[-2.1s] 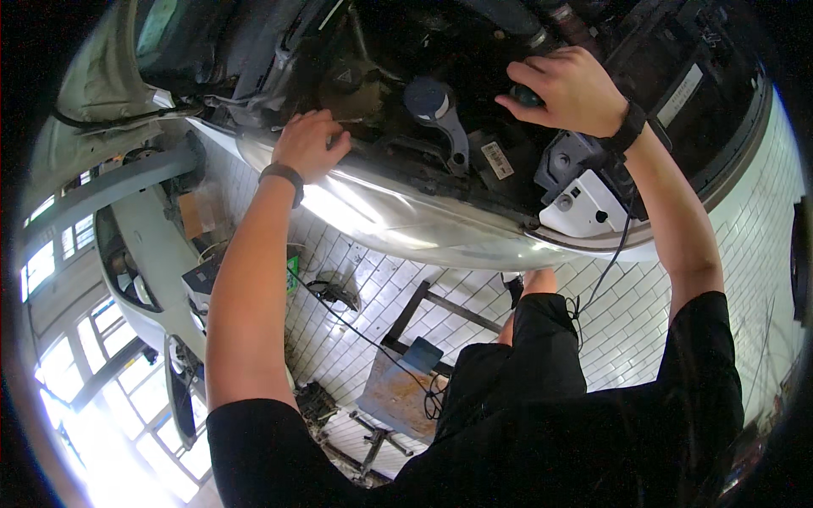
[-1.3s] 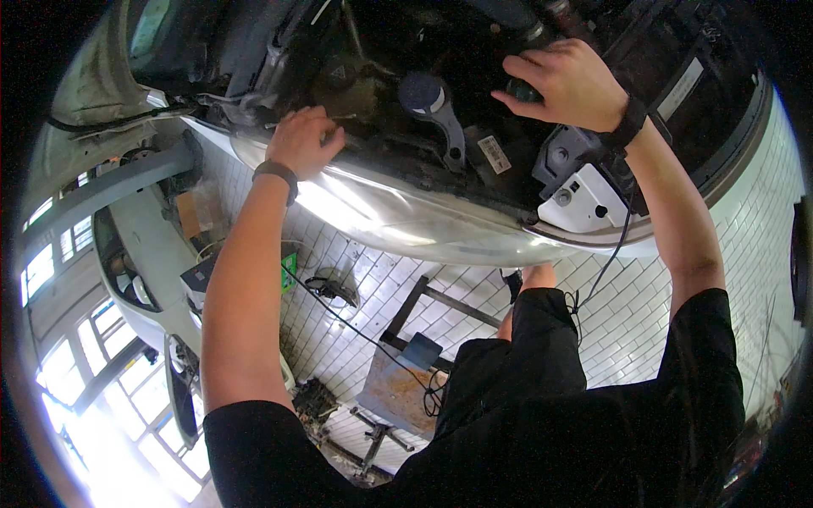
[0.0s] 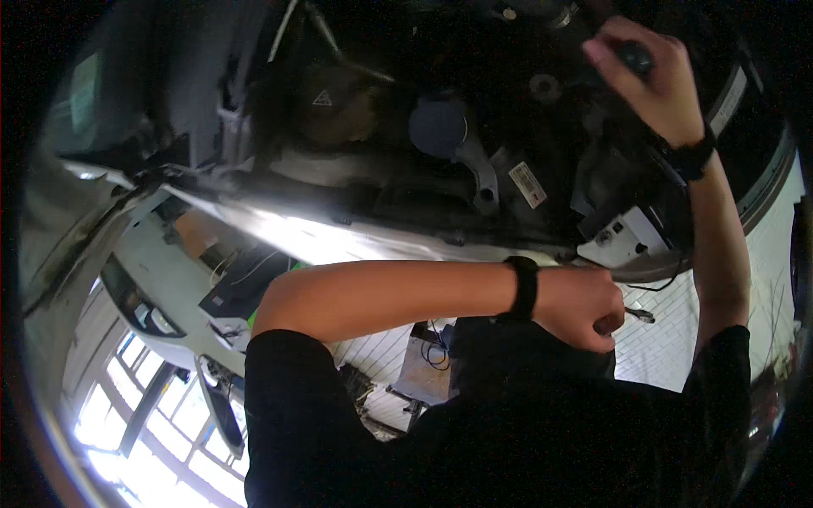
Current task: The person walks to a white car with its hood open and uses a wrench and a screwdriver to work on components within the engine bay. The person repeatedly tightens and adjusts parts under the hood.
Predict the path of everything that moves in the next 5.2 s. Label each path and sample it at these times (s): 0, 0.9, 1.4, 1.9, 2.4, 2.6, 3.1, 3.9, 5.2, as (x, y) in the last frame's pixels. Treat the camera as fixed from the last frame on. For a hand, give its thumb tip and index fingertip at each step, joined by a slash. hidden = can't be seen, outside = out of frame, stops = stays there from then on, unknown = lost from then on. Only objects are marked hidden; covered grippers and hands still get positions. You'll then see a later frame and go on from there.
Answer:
green-handled screwdriver: (633, 57) (623, 81) (592, 73) (595, 64) (593, 74) (590, 75) (588, 81) (596, 103) (590, 106)
small metal wrench: (635, 314) (639, 223) hidden hidden hidden hidden hidden hidden hidden
left hand: (609, 346)/(592, 330) (636, 264)/(620, 270) (624, 254)/(606, 266) (621, 258)/(605, 268) (625, 252)/(604, 264) (623, 247)/(601, 260) (615, 252)/(596, 265) (618, 246)/(591, 253) (616, 239)/(586, 248)
right hand: (598, 50)/(601, 37) (648, 62)/(625, 39) (585, 35)/(592, 48) (569, 79)/(593, 73) (556, 84)/(576, 69) (557, 88)/(567, 70) (565, 90)/(565, 66) (576, 95)/(573, 76) (582, 102)/(578, 83)

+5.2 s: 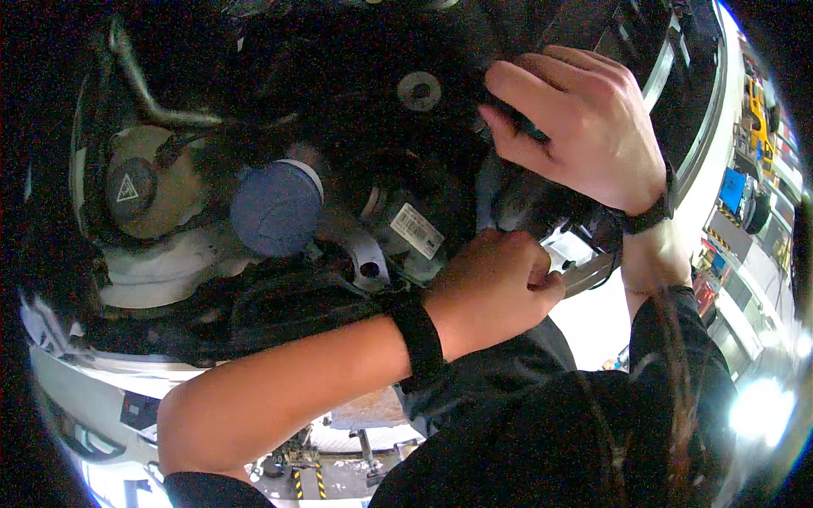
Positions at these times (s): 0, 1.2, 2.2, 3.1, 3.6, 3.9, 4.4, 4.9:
green-handled screwdriver: (526, 126) (542, 113) (542, 94) (515, 120) (514, 112) (503, 122) (515, 112) (511, 118)
right hand: (511, 119)/(510, 94) (513, 107)/(524, 78) (517, 144)/(523, 82) (499, 146)/(495, 117) (500, 130)/(493, 123) (495, 128)/(489, 129) (501, 130)/(492, 125) (509, 139)/(495, 119)

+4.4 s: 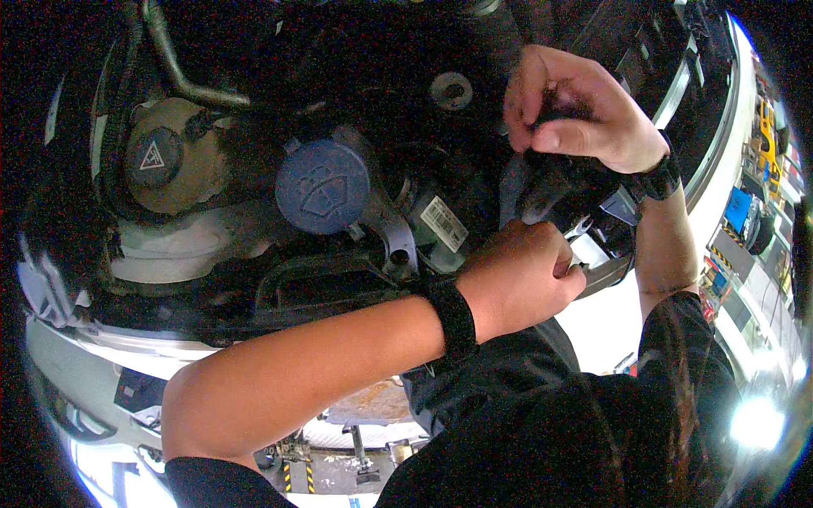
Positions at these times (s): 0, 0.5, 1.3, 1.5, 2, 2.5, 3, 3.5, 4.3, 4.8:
green-handled screwdriver: (551, 116) (549, 121) (550, 114) (536, 124) (553, 112) (546, 122) (539, 133) (555, 155) stops
right hand: (540, 131)/(527, 126) (549, 140)/(531, 121) (533, 140)/(518, 116) (541, 123)/(520, 114) (536, 137)/(521, 113) (542, 114)/(522, 112) (555, 135)/(515, 145) (547, 186)/(532, 158) (553, 189)/(533, 170) (570, 236)/(533, 163)

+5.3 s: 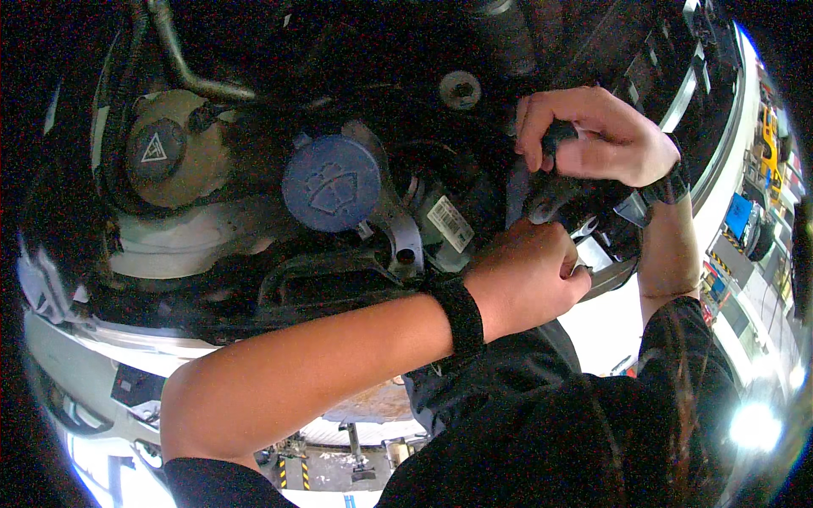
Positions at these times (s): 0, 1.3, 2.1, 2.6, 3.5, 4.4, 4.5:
green-handled screwdriver: (558, 137) (577, 74) (589, 88) (598, 99) (594, 90) (592, 112) (592, 115)
right hand: (556, 176)/(536, 161) (589, 92)/(564, 48) (578, 92)/(580, 46) (558, 102)/(585, 30) (566, 89)/(592, 39) (582, 117)/(574, 80) (582, 119)/(574, 85)

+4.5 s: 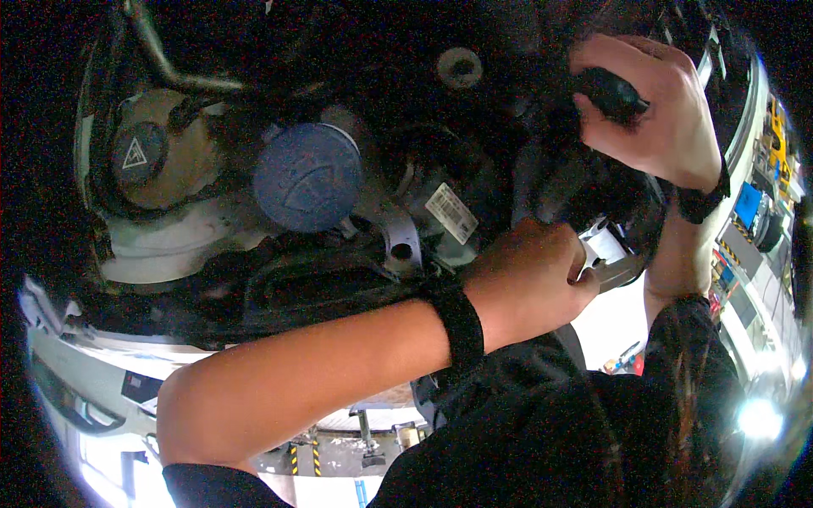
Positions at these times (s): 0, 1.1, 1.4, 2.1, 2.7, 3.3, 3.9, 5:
green-handled screwdriver: (606, 93) (621, 121) (612, 114) (609, 113) (606, 123) (623, 127) (601, 109) (587, 101)
right hand: (595, 97)/(584, 58) (585, 108)/(596, 84) (594, 114)/(572, 71) (599, 114)/(591, 85) (609, 137)/(584, 92) (634, 172)/(591, 146) (630, 151)/(621, 92) (614, 163)/(601, 84)

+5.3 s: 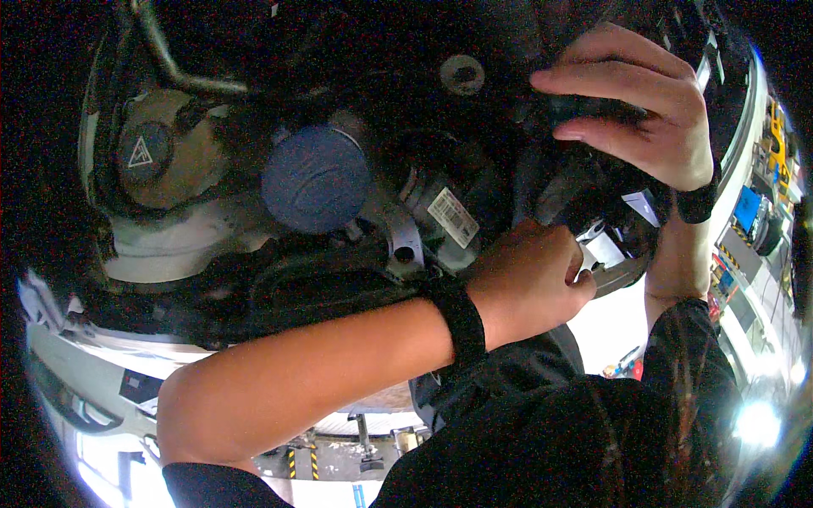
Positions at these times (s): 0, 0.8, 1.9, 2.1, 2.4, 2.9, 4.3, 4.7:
green-handled screwdriver: (579, 108) (564, 110) (565, 102) (560, 104) (569, 97) (574, 91) (562, 99) (562, 104)
right hand: (575, 147)/(561, 83) (569, 80)/(554, 97) (555, 120)/(538, 100) (563, 70)/(529, 105) (552, 120)/(530, 98) (562, 92)/(539, 79) (542, 122)/(529, 114) (566, 93)/(509, 102)

